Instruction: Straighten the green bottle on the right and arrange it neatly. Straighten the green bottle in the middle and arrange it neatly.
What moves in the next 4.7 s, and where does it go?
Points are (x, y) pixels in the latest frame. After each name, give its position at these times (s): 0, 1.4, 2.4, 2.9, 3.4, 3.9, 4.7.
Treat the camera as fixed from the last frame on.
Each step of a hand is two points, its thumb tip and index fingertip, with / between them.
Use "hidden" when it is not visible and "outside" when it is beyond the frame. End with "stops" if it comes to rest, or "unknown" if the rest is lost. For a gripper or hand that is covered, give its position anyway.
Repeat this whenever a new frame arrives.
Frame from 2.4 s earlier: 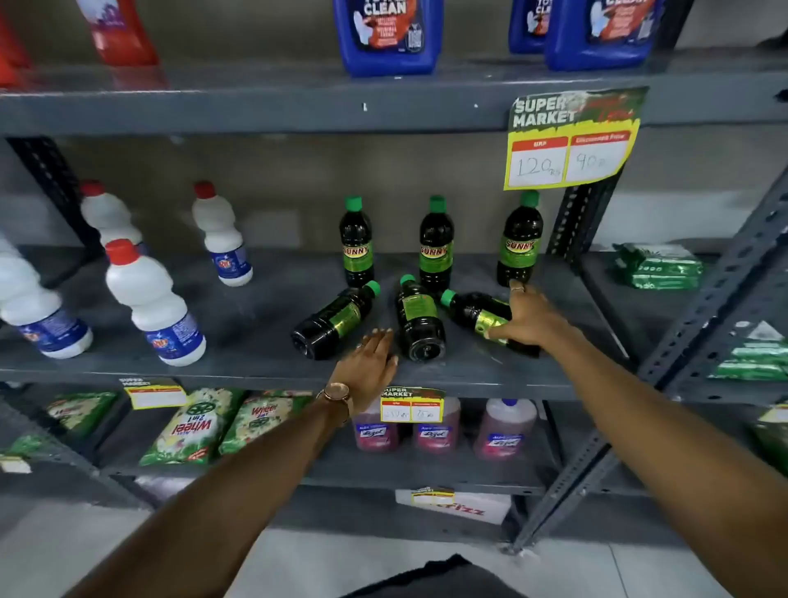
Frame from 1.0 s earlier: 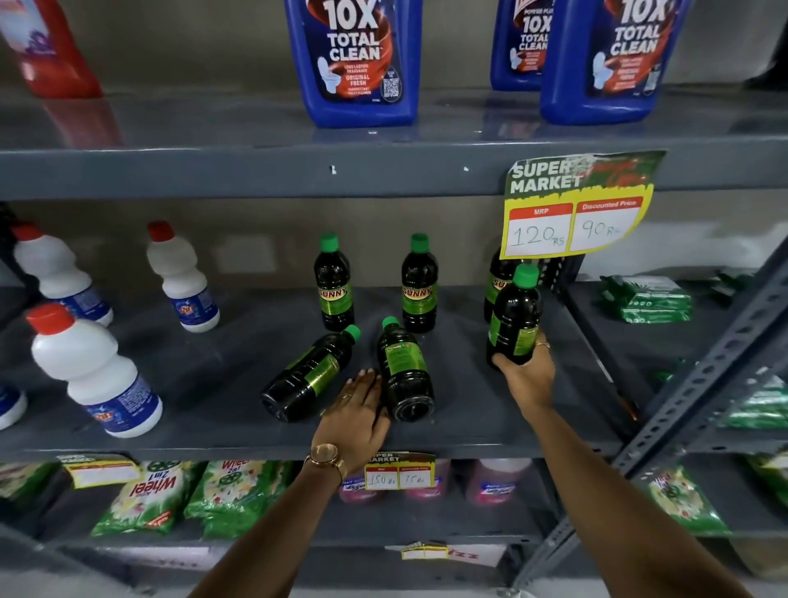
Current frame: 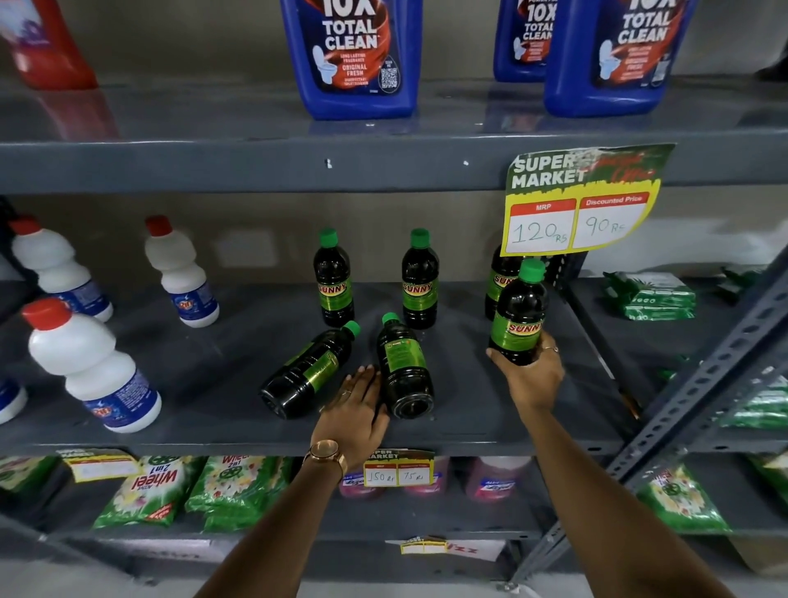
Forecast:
dark Sunny bottle with green cap and label: (518, 317) (544, 384) stops
dark Sunny bottle with green cap and label: (403, 367) (403, 367) (402, 368) (422, 322) (427, 320) (422, 320) (440, 384)
left hand: (385, 404)/(378, 368) (384, 404)/(377, 369) (265, 370)/(259, 343) (267, 369)/(258, 341) (268, 369)/(262, 343) stops
right hand: (490, 351)/(525, 332) (501, 419)/(540, 401) (370, 366)/(414, 361) (382, 332)/(437, 317) (391, 347)/(434, 332) (384, 356)/(430, 330) (399, 420)/(451, 388)

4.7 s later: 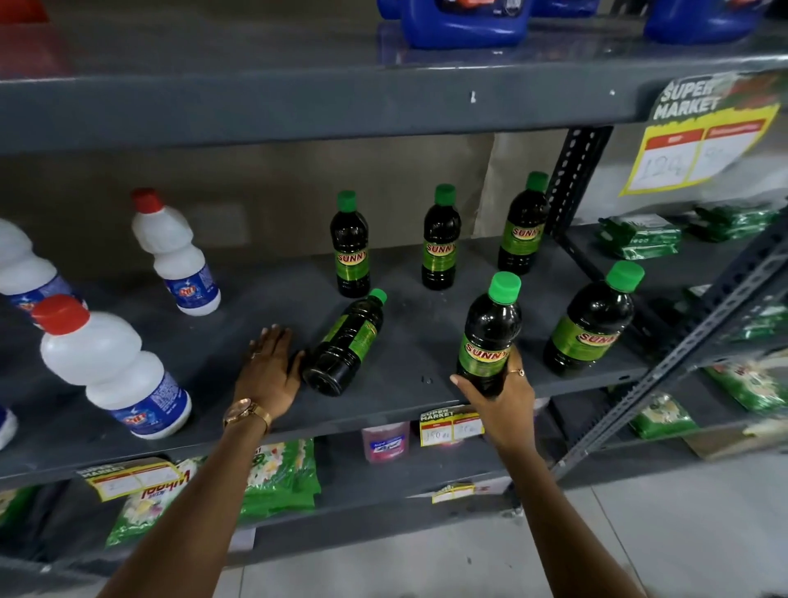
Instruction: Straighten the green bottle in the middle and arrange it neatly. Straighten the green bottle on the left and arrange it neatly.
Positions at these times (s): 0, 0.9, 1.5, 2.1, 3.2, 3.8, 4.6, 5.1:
dark Sunny bottle with green cap and label: (345, 343) (345, 343) (366, 334) (366, 296) (362, 293) (368, 353) (364, 353) (357, 353)
left hand: (299, 351)/(286, 327) (287, 360)/(284, 331) (288, 356)/(284, 328) (285, 355)/(282, 326) (283, 357)/(283, 327) (284, 358)/(283, 329) (390, 413)/(353, 371) (391, 413)/(350, 380)
right hand: (453, 378)/(495, 341) (380, 422)/(396, 394) (349, 325)/(374, 329) (361, 333)/(380, 293) (339, 342)/(371, 305) (354, 420)/(374, 374) (474, 417)/(512, 377) (463, 398)/(477, 354)

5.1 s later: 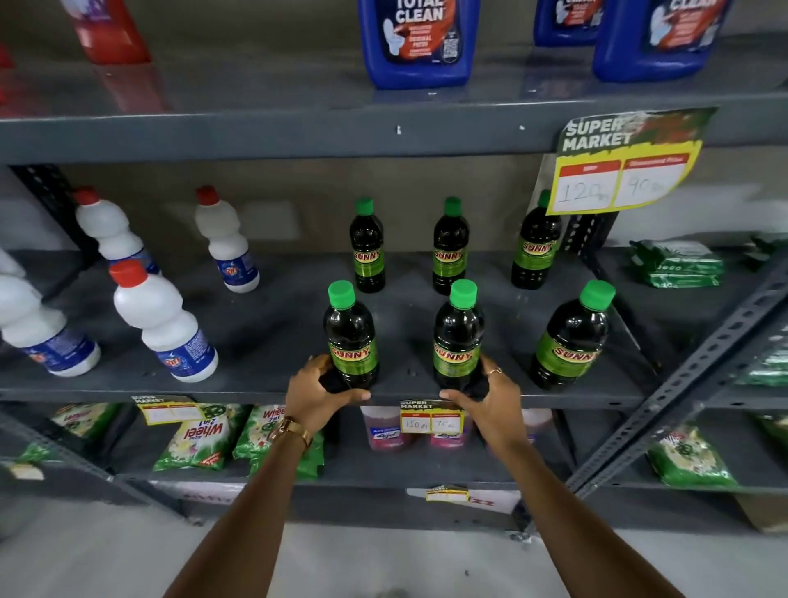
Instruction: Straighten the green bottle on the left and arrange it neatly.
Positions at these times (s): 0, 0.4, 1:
left hand: (371, 394)/(344, 361) (376, 395)/(306, 356) (461, 410)/(417, 370)
right hand: (438, 393)/(462, 356) (458, 394)/(485, 354) (532, 383)/(566, 370)

